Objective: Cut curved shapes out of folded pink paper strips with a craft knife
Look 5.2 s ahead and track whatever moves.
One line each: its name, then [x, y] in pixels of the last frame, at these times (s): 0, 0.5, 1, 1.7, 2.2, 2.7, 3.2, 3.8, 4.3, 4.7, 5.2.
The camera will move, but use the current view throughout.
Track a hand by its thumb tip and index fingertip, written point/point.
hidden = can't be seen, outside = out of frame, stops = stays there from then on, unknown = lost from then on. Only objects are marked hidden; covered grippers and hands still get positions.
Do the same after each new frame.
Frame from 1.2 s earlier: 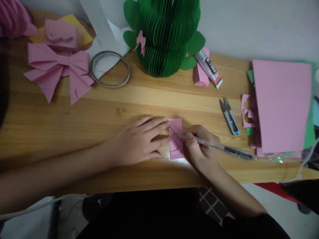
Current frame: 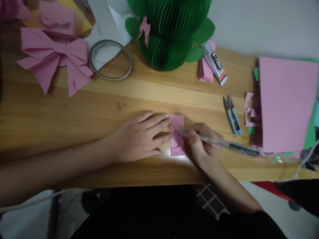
clear pen-shaped craft knife: [219, 143] [213, 142] [221, 142] [218, 137] [215, 135] [227, 134] [200, 166] [192, 169] [193, 168] [199, 162] [217, 153]
left hand: [163, 151]/[170, 135] [162, 153]/[170, 136] [163, 153]/[170, 135] [162, 152]/[171, 135] [162, 152]/[171, 135] [162, 151]/[170, 135] [161, 151]/[171, 135] [163, 164]/[167, 146] [160, 172]/[172, 151] [155, 176]/[171, 152] [155, 175]/[171, 151]
right hand: [189, 130]/[183, 135] [184, 129]/[179, 128] [189, 129]/[182, 134] [187, 129]/[182, 135] [185, 128]/[181, 135] [195, 125]/[188, 131] [184, 152]/[180, 146] [183, 152]/[174, 147] [183, 152]/[174, 147] [185, 147]/[175, 142] [187, 143]/[181, 143]

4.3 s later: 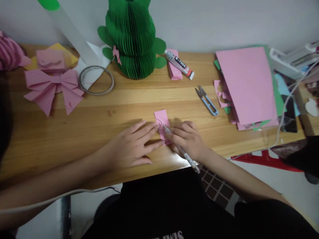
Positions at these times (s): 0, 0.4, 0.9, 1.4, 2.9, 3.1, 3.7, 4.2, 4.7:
clear pen-shaped craft knife: [182, 150] [184, 143] [193, 130] [189, 133] [199, 131] [199, 132] [192, 131] stops
left hand: [155, 161]/[163, 142] [153, 167]/[163, 143] [153, 166]/[162, 142] [152, 167]/[163, 142] [153, 168]/[162, 143] [154, 168]/[163, 142] [153, 168]/[163, 142] stops
right hand: [171, 139]/[163, 137] [171, 134]/[161, 131] [170, 130]/[165, 131] [166, 131]/[161, 132] [174, 131]/[171, 136] [173, 131]/[172, 136] [168, 135]/[167, 140] stops

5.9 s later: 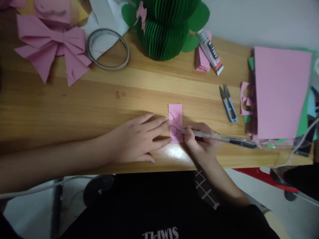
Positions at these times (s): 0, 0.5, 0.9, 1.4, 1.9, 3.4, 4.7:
clear pen-shaped craft knife: [218, 137] [207, 141] [213, 152] [197, 159] [206, 153] [217, 132] [216, 135]
left hand: [156, 161]/[171, 139] [156, 161]/[171, 138] [156, 161]/[169, 139] [160, 160]/[169, 140] [168, 158]/[169, 142] [172, 162]/[177, 138] [174, 162]/[177, 137]
right hand: [185, 129]/[183, 130] [178, 132]/[175, 129] [190, 137]/[184, 128] [183, 140]/[178, 133] [187, 136]/[184, 130] [188, 123]/[186, 123] [185, 127]/[183, 125]

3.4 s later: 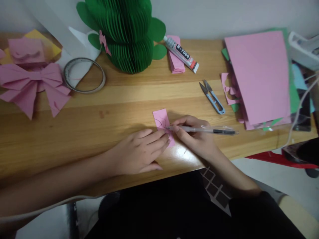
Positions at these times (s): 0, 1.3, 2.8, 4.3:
clear pen-shaped craft knife: [202, 130] [202, 133] [211, 146] [207, 144]
right hand: [173, 127]/[172, 127] [171, 130]/[170, 129] [180, 138]/[179, 139] [177, 135]/[175, 135]

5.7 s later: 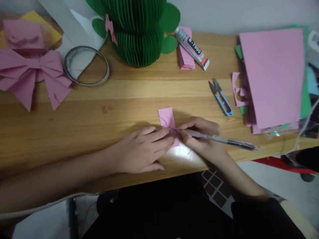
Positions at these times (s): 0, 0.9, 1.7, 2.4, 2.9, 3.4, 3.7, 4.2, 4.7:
clear pen-shaped craft knife: [215, 139] [213, 162] [215, 167] [217, 166] [216, 164] [212, 163] [214, 168] stops
left hand: [169, 168]/[172, 142] [167, 167]/[174, 143] [168, 166]/[175, 144] [167, 144]/[175, 143] [174, 145]/[175, 142] [173, 145]/[175, 143] [175, 147]/[174, 144] stops
right hand: [182, 131]/[180, 132] [182, 143]/[186, 144] [182, 147]/[185, 148] [183, 146]/[187, 148] [186, 145]/[189, 146] [183, 143]/[186, 144] [183, 146]/[186, 149] stops

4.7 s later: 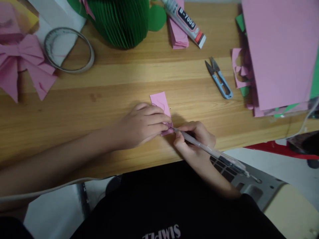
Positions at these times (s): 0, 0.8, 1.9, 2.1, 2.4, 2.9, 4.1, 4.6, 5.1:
clear pen-shaped craft knife: [211, 152] [211, 153] [208, 153] [204, 154] [202, 153] [202, 152] [207, 151] [212, 149] [213, 148]
right hand: [177, 133]/[180, 134] [176, 135]/[178, 137] [174, 137]/[176, 137] [170, 139]/[171, 137] [168, 140]/[170, 138] [168, 139]/[169, 138] [172, 137]/[174, 137] [175, 133]/[178, 134] [177, 132]/[181, 132]

